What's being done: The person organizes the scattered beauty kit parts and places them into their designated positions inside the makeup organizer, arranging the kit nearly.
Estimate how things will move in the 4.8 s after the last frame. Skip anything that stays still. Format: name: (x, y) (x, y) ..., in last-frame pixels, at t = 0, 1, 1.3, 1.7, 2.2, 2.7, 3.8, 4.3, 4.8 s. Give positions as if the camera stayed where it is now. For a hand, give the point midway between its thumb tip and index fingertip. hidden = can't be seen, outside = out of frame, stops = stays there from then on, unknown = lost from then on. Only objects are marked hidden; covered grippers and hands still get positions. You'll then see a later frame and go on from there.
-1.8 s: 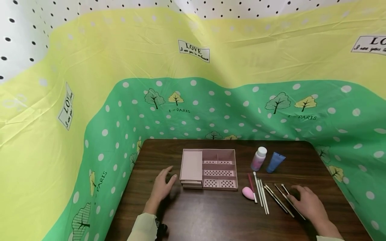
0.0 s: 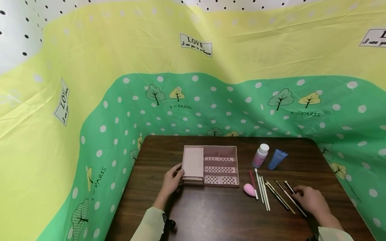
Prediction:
black makeup brush with pale tip: (295, 197) (285, 189) (282, 186) (275, 183) (266, 179) (254, 174) (230, 170) (221, 167) (213, 164)
right hand: (301, 194) (291, 187) (287, 185) (280, 180) (271, 176) (259, 171) (236, 167) (227, 164) (219, 162)

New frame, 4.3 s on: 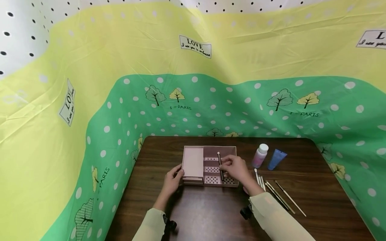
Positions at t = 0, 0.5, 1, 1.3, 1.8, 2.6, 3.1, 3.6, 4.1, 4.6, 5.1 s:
black makeup brush with pale tip: (221, 167) (213, 164) (206, 163) (203, 162) stops
right hand: (227, 164) (219, 162) (211, 160) (209, 160) (207, 161) (208, 160) (210, 160) (214, 159) (220, 160) (229, 162) (239, 163)

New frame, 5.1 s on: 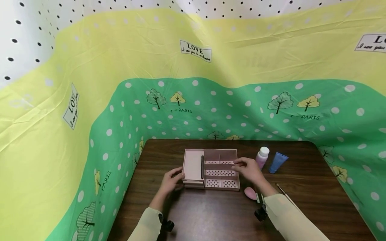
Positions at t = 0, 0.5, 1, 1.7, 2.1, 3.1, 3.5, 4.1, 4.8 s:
right hand: (240, 166) (250, 168) (260, 175) (271, 181) (277, 184) (287, 189) (292, 190) (294, 191) (294, 188)

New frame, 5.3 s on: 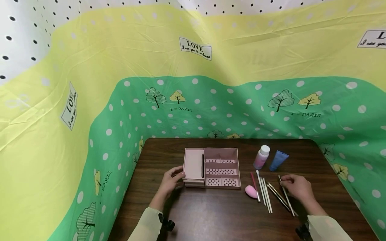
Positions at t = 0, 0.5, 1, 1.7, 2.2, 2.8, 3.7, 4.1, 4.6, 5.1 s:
cream makeup brush with brown bristles: (286, 195) (279, 192) (271, 188) (258, 183) (250, 178) (242, 173) (227, 167) (219, 164) (211, 160) (206, 158)
right hand: (290, 182) (283, 179) (274, 175) (261, 169) (254, 165) (246, 161) (231, 154) (224, 151) (217, 147) (213, 146)

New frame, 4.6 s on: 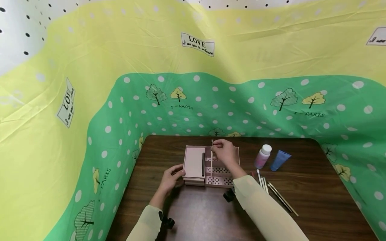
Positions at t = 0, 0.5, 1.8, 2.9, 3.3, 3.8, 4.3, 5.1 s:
cream makeup brush with brown bristles: (212, 159) (206, 157) (201, 160) stops
right hand: (218, 146) (214, 145) (208, 150) (205, 153) (203, 153) (204, 153) (205, 154) (211, 156)

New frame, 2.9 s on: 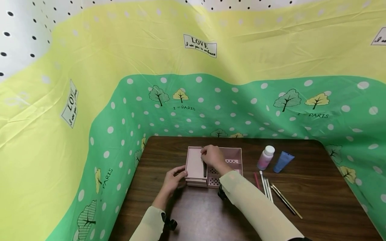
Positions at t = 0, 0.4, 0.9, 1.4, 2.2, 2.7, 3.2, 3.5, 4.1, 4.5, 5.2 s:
right hand: (207, 154) (205, 154) (206, 154) (208, 155) (214, 157) (222, 157) (232, 159) (237, 161) (249, 162) (256, 165) (267, 173)

